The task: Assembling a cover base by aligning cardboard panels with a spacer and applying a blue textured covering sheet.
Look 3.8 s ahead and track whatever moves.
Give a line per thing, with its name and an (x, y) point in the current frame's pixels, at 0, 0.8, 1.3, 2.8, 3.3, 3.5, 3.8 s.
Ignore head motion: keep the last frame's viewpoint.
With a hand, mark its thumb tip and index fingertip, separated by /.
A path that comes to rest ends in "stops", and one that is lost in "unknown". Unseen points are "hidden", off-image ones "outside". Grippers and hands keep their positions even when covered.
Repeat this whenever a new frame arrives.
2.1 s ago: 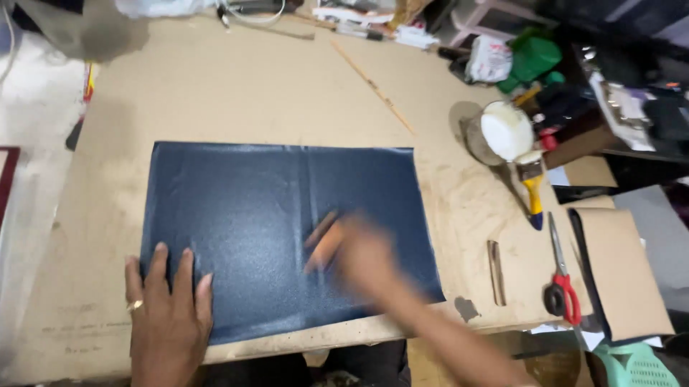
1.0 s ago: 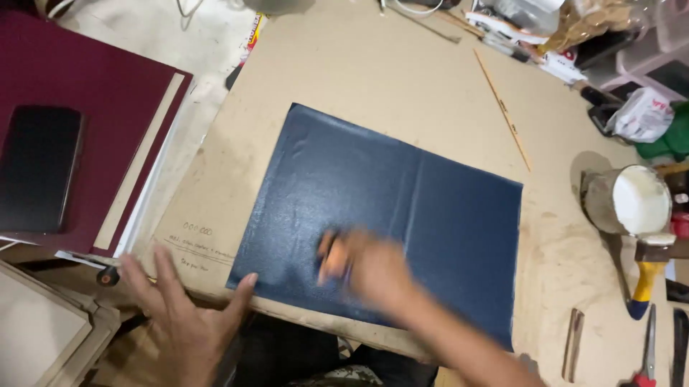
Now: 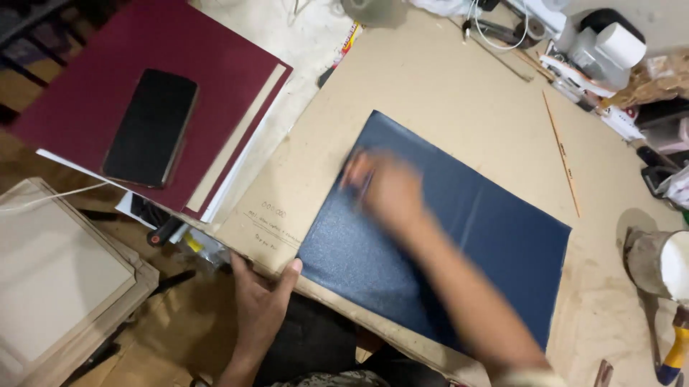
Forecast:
orange, black and blue rag: (358, 174) (303, 199) (401, 287) (414, 301) (552, 293) (577, 228) (567, 210)
left hand: (297, 261)/(235, 234) (293, 258)/(237, 225) (295, 259)/(237, 232) (314, 262)/(274, 239) unknown
right hand: (366, 191)/(354, 187) (308, 208)/(298, 192) (396, 294)/(411, 303) (417, 322)/(405, 308) (535, 291)/(541, 300) (559, 228)/(563, 234) (549, 210)/(554, 218)

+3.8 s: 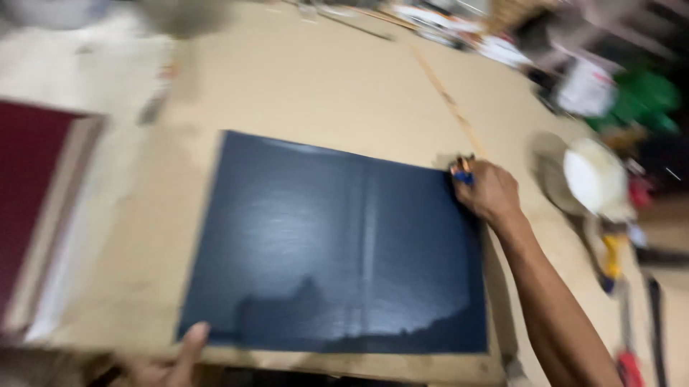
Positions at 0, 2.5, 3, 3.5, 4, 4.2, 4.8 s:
orange, black and blue rag: (463, 171) (601, 342) stops
short flat bamboo stick: hidden (569, 331) (538, 317) (492, 333) (439, 279) (436, 256) (444, 298)
left hand: (201, 335)/(147, 316) (280, 297)/(246, 231) (314, 217)/(302, 173) (306, 209)/(289, 176) stops
right hand: (450, 174)/(460, 179) (549, 338)/(567, 317) (545, 340)/(538, 318) (492, 340)/(491, 316) (456, 287)/(437, 274) (455, 262)/(439, 250) (459, 309)/(436, 296)

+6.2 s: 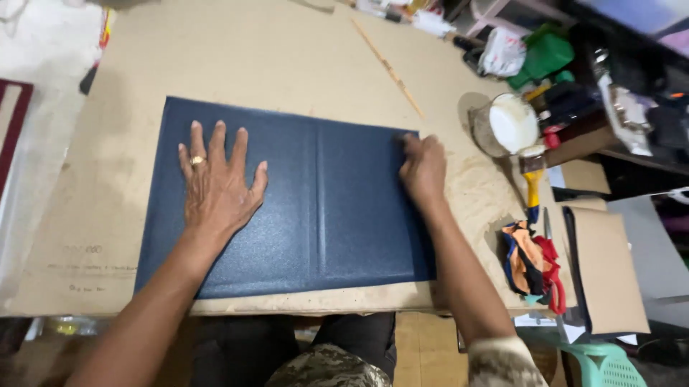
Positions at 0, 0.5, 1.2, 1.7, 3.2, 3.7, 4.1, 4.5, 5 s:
short flat bamboo stick: (402, 140) (399, 145) (342, 181) (330, 223) (311, 233) (309, 256) (441, 258) (333, 268) (342, 266)
left hand: (262, 168)/(242, 137) (264, 170)/(245, 138) (262, 167)/(244, 135) (262, 167)/(243, 132) (232, 175)/(233, 120) (245, 160)/(240, 125) (288, 203)/(271, 151) (329, 279)/(302, 198) (329, 284)/(297, 200)
right hand: (411, 155)/(404, 143) (408, 156)/(401, 149) (355, 188)/(345, 189) (348, 168)/(335, 158) (340, 240)/(302, 228) (321, 273)/(311, 253) (442, 269)/(446, 255) (359, 280)/(336, 263) (363, 286)/(345, 263)

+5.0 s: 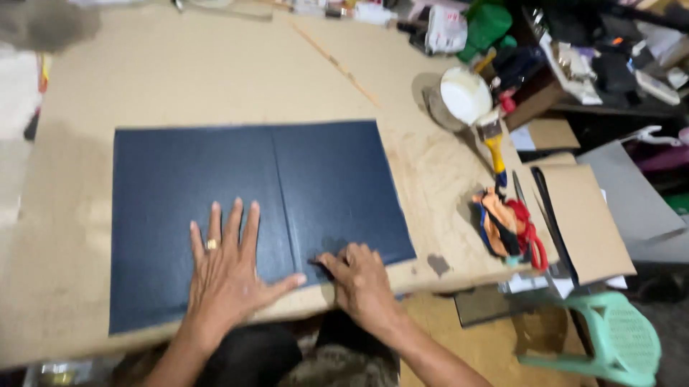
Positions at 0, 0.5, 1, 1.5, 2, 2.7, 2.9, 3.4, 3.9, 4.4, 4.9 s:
blue textured book cover: (269, 206) (269, 206) (269, 206) (269, 206) (269, 206) (269, 206) (270, 205) (313, 217) (324, 216) (317, 215) (317, 215)
short flat bamboo stick: (315, 261) (368, 111) (309, 174) (276, 270) (268, 154) (421, 256) (418, 266) (449, 292) (426, 296) (307, 266) (255, 232)
left hand: (301, 280)/(253, 204) (301, 281)/(254, 206) (301, 277)/(247, 208) (161, 240)/(117, 226) (134, 233)/(114, 242) (130, 245)/(114, 240) (132, 245)/(116, 239) (177, 243)/(169, 240) (229, 283)/(185, 236) (214, 305)/(183, 256) (206, 307)/(174, 262)
right hand: (340, 278)/(318, 258) (377, 130)/(363, 108) (328, 181)/(312, 171) (284, 267)/(270, 269) (287, 172)/(264, 152) (421, 261)/(439, 276) (422, 268)/(412, 250) (459, 301)/(443, 276) (423, 306)/(422, 290) (334, 266)/(301, 264) (279, 215)/(263, 238)

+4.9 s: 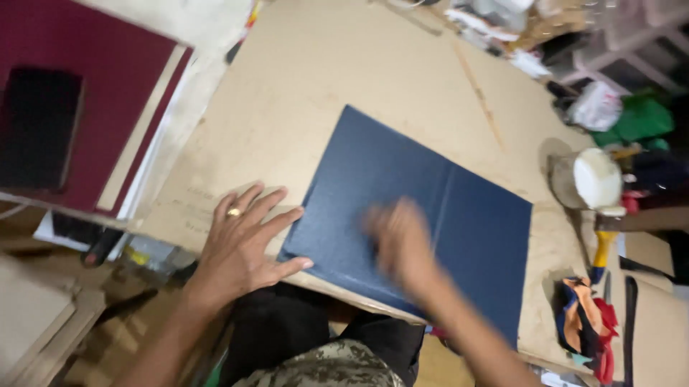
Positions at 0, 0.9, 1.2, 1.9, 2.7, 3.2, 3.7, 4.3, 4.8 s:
short flat bamboo stick: (369, 218) (317, 230) (352, 102) (277, 275) (338, 122) (386, 140) (410, 131) (440, 160) (423, 323)
left hand: (309, 266)/(300, 215) (312, 261)/(290, 195) (315, 261)/(289, 187) (286, 305)/(287, 184) (301, 263)/(275, 181) (292, 256)/(289, 205) (293, 251)/(288, 200) (309, 264)/(296, 205) (307, 267)/(296, 209)
right hand: (400, 214)/(370, 226) (345, 221)/(323, 218) (370, 113)/(358, 107) (292, 278)/(281, 277) (342, 138)/(332, 130) (385, 154)/(383, 141) (417, 147)/(407, 127) (447, 166)/(434, 160) (426, 332)/(429, 320)

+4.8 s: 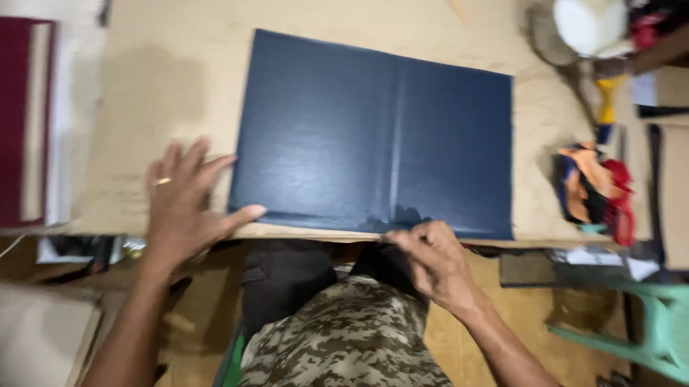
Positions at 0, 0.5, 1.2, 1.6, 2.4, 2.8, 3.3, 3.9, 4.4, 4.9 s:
blue textured book cover: (382, 142) (382, 142) (389, 143) (379, 155) (309, 196) (309, 189) (314, 181) (327, 161) stops
short flat bamboo stick: (390, 236) (556, 290) (535, 258) (549, 267) (523, 278) (470, 276) (483, 272) (421, 223) (455, 166) (412, 197)
left hand: (260, 214)/(236, 158) (249, 152)/(219, 119) (264, 154)/(255, 144) (274, 199)/(252, 186) (155, 271)/(161, 298) (166, 260)/(181, 271) (161, 262)/(174, 267) (296, 234)/(281, 222) (299, 232)/(279, 221) (297, 233)/(270, 224)
right hand: (400, 245)/(391, 232) (534, 274)/(537, 268) (515, 238)/(508, 244) (537, 247)/(517, 254) (515, 270)/(486, 255) (446, 269)/(447, 275) (455, 266)/(455, 271) (431, 233)/(423, 222) (478, 181)/(454, 164) (427, 207)/(411, 193)

